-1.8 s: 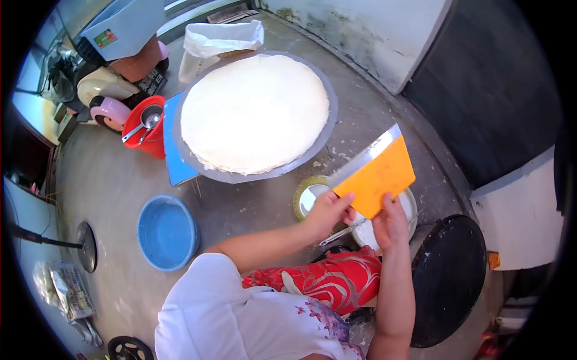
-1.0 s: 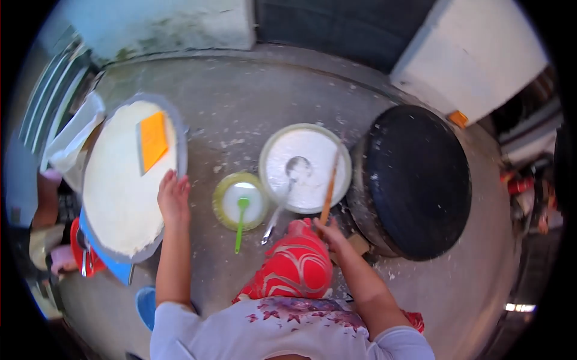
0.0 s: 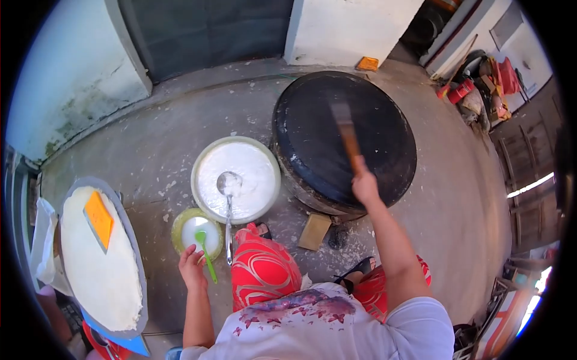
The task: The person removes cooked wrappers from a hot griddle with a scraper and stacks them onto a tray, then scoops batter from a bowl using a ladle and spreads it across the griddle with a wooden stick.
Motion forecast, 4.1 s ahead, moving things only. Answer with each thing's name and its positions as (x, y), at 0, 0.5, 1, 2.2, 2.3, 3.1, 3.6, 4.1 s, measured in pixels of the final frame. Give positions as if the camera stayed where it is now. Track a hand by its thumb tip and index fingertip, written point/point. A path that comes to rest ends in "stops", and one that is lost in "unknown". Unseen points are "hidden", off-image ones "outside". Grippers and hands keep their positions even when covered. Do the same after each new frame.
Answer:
long wooden spreading stick: (348, 139) (392, 191) (271, 209) (207, 231) (207, 229) (214, 231) (210, 228) (213, 226)
green plastic spatula: (206, 256) (206, 256) (202, 243) (194, 244) (209, 244) (198, 244) stops
left hand: (195, 253)/(193, 246) (206, 251)/(204, 243) (209, 258)/(205, 252) (202, 263)/(205, 266) (210, 267)/(214, 271) (207, 263)/(211, 266) (199, 273)/(197, 274) (205, 269)/(208, 270)
right hand: (365, 172)/(370, 153) (367, 225)/(377, 210) (319, 233)/(314, 217) (236, 228)/(228, 223) (236, 228)/(227, 222) (240, 223)/(236, 219) (239, 222)/(233, 217) (249, 218)/(237, 216)

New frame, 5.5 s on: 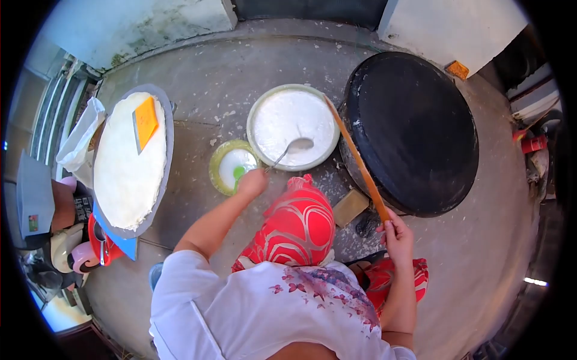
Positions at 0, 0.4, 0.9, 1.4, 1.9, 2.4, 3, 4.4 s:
long wooden spreading stick: (359, 162) (357, 165) (359, 163) (364, 165) (363, 163) (368, 160) (368, 157) (417, 131)
metal ladle: (282, 157) (284, 149) (293, 146) (291, 147) (290, 149) (293, 159) (265, 138) (366, 81)
left hand: (264, 169)/(262, 170) (266, 165)/(264, 168) (279, 156)/(274, 159) (281, 158)/(286, 164) (274, 162)/(269, 164) (284, 165)/(290, 173) (247, 160)/(258, 167) (359, 101)/(365, 103)
right hand: (387, 223)/(385, 209) (391, 230)/(391, 215) (393, 232)/(394, 217) (394, 233)/(395, 218) (392, 231)/(395, 217) (393, 229)/(394, 214) (396, 232)/(395, 224) (425, 194)/(432, 177)

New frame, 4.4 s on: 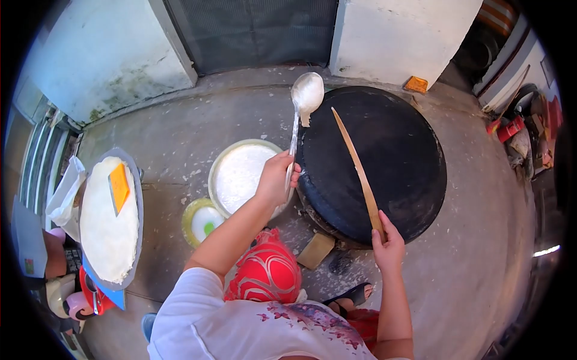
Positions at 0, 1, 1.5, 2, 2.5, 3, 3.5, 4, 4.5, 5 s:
long wooden spreading stick: (360, 171) (353, 166) (345, 153) (342, 145) (355, 133) (348, 138) (374, 128) (370, 138) (392, 125) (405, 146)
metal ladle: (295, 135) (307, 140) (317, 100) (269, 153) (246, 198) stops
left hand: (290, 157)/(297, 157) (305, 156)/(308, 154) (307, 107)/(326, 106) (259, 171)/(275, 169) (241, 210)/(251, 206) stops
right hand: (377, 232)/(382, 214) (373, 213)/(376, 195) (367, 193)/(363, 174) (359, 184)/(359, 167) (370, 176)/(370, 161) (362, 171)/(365, 157) (379, 166)/(381, 153) (375, 168)/(380, 153) (388, 160)/(395, 145) (397, 178)/(408, 163)

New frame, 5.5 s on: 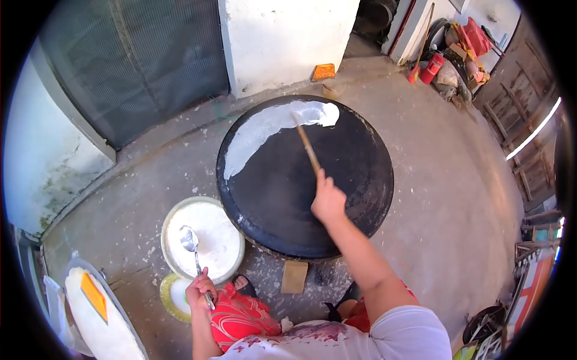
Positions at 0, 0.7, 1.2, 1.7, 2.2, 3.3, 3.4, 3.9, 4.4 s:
long wooden spreading stick: (310, 152) (360, 170) (368, 152) (344, 156) (338, 159) (324, 163) (298, 180) (289, 195) (301, 198)
metal ladle: (197, 264) (178, 273) (203, 272) (204, 268) (202, 271) (198, 271) (198, 270) (196, 273) (193, 276)
left hand: (197, 276)/(204, 268) (179, 279)/(185, 271) (201, 282)/(210, 273) (204, 280)/(215, 272) (201, 281)/(212, 276) stops
right hand: (326, 196)/(331, 171) (366, 199)/(371, 185) (382, 174)/(377, 164) (359, 172)/(354, 167) (349, 179)/(346, 174) (336, 196)/(334, 189) (323, 198)/(319, 191) (317, 214)/(312, 206) (327, 230)/(324, 221)

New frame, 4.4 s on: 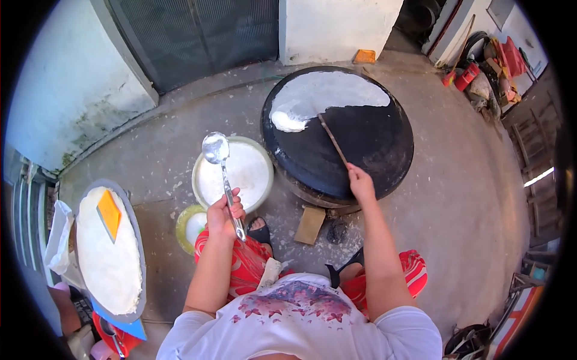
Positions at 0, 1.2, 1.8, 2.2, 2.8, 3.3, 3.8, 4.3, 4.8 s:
long wooden spreading stick: (333, 140) (268, 160) (296, 184) (309, 194) (318, 197) (355, 197) (372, 196) (351, 206) (395, 193)
metal ladle: (226, 184) (213, 187) (212, 192) (217, 192) (224, 193) (228, 191) (236, 188) (244, 185) (252, 182)
left hand: (225, 195)/(237, 190) (212, 201)/(224, 196) (211, 202)/(224, 198) (216, 201)/(228, 198) (223, 200)/(235, 197) (227, 200)/(240, 197) unknown
right hand: (350, 172)/(349, 165) (266, 193)/(278, 170) (282, 213)/(297, 190) (296, 223)/(310, 200) (314, 226)/(323, 204) (348, 226)/(357, 207) (370, 222)/(374, 209) (376, 228)/(378, 214) (406, 212)/(406, 197)

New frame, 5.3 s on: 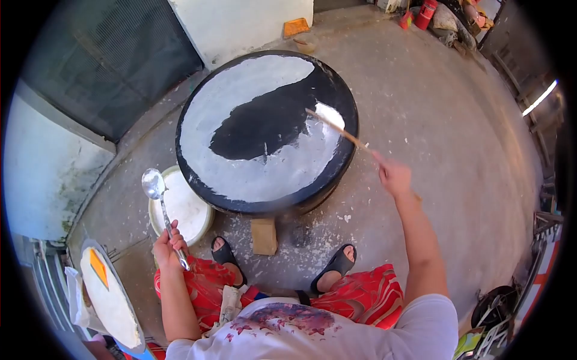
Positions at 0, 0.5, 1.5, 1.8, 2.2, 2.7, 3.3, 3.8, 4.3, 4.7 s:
long wooden spreading stick: (353, 140) (346, 101) (343, 119) (324, 121) (294, 119) (307, 118) (257, 142) (259, 164) (228, 164) (249, 158)
metal ladle: (166, 218) (170, 208) (167, 213) (164, 217) (161, 220) (158, 224) (155, 225) (153, 225) hidden hidden
left hand: (165, 228)/(174, 221) (168, 221)/(178, 213) (166, 224)/(175, 217) (164, 228)/(174, 222) (161, 231)/(171, 225) (159, 233)/(168, 227) (158, 235)/(166, 229) (156, 236)/(164, 230) unknown
right hand: (380, 170)/(371, 157) (367, 122)/(355, 108) (357, 136)/(353, 131) (341, 138)/(337, 133) (316, 143)/(314, 139) (314, 154)/(313, 148) (280, 159)/(279, 154) (280, 178)/(274, 166) (249, 200)/(242, 182) (272, 199)/(269, 181)

